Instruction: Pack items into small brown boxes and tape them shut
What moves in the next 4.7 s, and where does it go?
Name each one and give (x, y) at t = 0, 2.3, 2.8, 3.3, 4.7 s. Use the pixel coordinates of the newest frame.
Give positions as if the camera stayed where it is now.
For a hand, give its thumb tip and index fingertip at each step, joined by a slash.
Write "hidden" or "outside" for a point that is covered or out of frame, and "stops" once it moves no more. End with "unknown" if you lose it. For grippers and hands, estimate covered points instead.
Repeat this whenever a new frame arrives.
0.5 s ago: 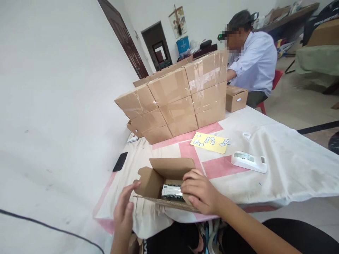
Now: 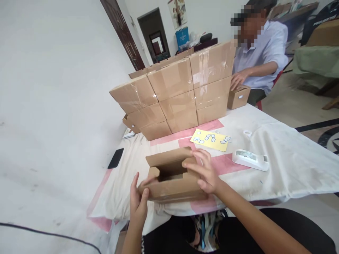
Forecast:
small brown cardboard box: (174, 180) (182, 165) stops
white tape dispenser: (250, 160) (273, 167) (276, 171) (274, 171) (253, 165)
right hand: (196, 180)/(186, 164) (269, 151)/(284, 157) (268, 150)/(284, 157) (269, 149)/(285, 157) (274, 162)/(286, 163)

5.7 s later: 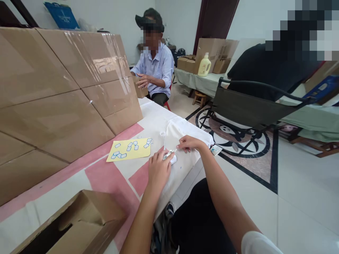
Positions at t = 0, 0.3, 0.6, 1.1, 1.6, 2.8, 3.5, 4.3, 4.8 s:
right hand: (176, 149)/(185, 146) (177, 149)/(186, 146) (178, 149)/(187, 146) (177, 147)/(186, 145) (184, 129)/(189, 134) (175, 152)/(179, 152) (176, 145)/(178, 142) (177, 147)/(179, 144) (176, 148)/(179, 146)

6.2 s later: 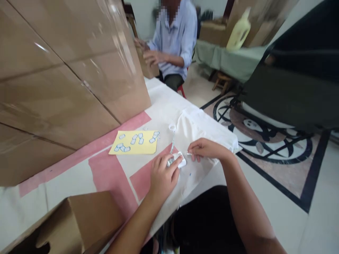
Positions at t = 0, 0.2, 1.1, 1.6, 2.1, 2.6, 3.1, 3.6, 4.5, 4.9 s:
white tape dispenser: (176, 162) (176, 161) (173, 161) (175, 161) (173, 160) (172, 169) (173, 159) (173, 163) (173, 164) (176, 164)
left hand: (174, 165)/(182, 156) (174, 164)/(183, 156) (175, 166)/(183, 157) (175, 165)/(182, 156) (175, 165)/(183, 155) (171, 166)/(176, 156) (177, 162)/(178, 152) (174, 163)/(177, 155) (174, 164)/(176, 156) (174, 165)/(175, 157)
right hand: (190, 153)/(189, 156) (191, 152)/(187, 153) (187, 149)/(182, 134) (188, 152)/(184, 139) (186, 151)/(183, 143) (173, 155)/(177, 149) (168, 166)/(174, 162) (166, 175)/(174, 162) (170, 174)/(177, 162) (176, 157)/(176, 154)

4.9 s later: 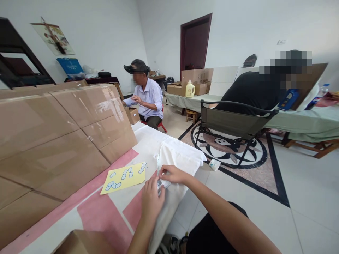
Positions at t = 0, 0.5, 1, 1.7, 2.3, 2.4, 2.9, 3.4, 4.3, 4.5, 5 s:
left hand: (160, 185)/(160, 178) (160, 186)/(162, 178) (161, 186)/(162, 179) (160, 186)/(163, 177) (160, 186)/(163, 178) (161, 186)/(163, 178) (160, 187)/(164, 178) (161, 188)/(164, 177) (154, 182)/(155, 177) stops
right hand: (161, 178)/(160, 176) (167, 177)/(165, 174) (166, 178)/(171, 175) (170, 175)/(167, 176) (167, 177)/(170, 178) (167, 177)/(171, 177) (169, 178)/(172, 178) (171, 179)/(171, 178) (168, 180)/(169, 176) (169, 177)/(169, 175) (169, 176)/(170, 174)

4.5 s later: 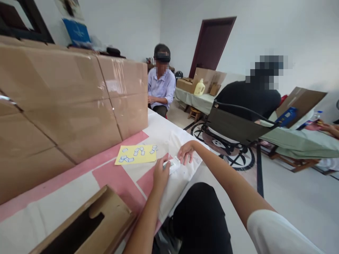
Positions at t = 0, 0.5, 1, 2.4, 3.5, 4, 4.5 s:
small brown cardboard box: (90, 226) (90, 226) (90, 226) (91, 240) (101, 249) (105, 249) (110, 249)
white tape dispenser: (171, 165) (171, 165) (171, 165) (164, 170) stops
strip of clear tape: hidden (176, 159) (178, 160) (137, 188) (44, 216) (66, 216) (67, 217)
left hand: (168, 162)/(168, 160) (168, 162)/(169, 161) (168, 162)/(170, 160) outside/(56, 253) outside/(84, 222) unknown
right hand: (181, 161)/(179, 160) (180, 160)/(179, 160) (180, 161)/(179, 160) (144, 196)/(148, 195) (46, 210)/(64, 205) (71, 206)/(79, 180) (65, 214)/(58, 196)

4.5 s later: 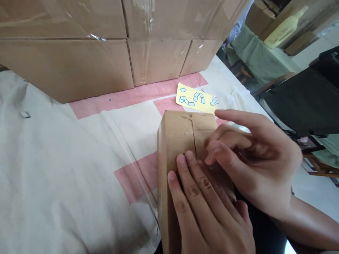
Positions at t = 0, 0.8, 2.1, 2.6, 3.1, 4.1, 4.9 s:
small brown cardboard box: (193, 180) (189, 175) (185, 166) (189, 175) (187, 170) (174, 176) (183, 182)
strip of clear tape: (192, 144) (196, 147) (194, 151) (201, 150) (196, 150) (195, 141) (213, 146)
left hand: (238, 191)/(213, 161) (253, 223)/(221, 171) (242, 228)/(221, 178) (194, 158)/(174, 147) (191, 145)/(168, 135) (195, 144)/(168, 137) (199, 143)/(181, 117)
right hand: (211, 141)/(213, 111) (218, 144)/(210, 128) (195, 153)/(191, 138) (202, 145)/(199, 125) (209, 145)/(204, 124) (277, 131)/(289, 127) (243, 135)/(236, 143)

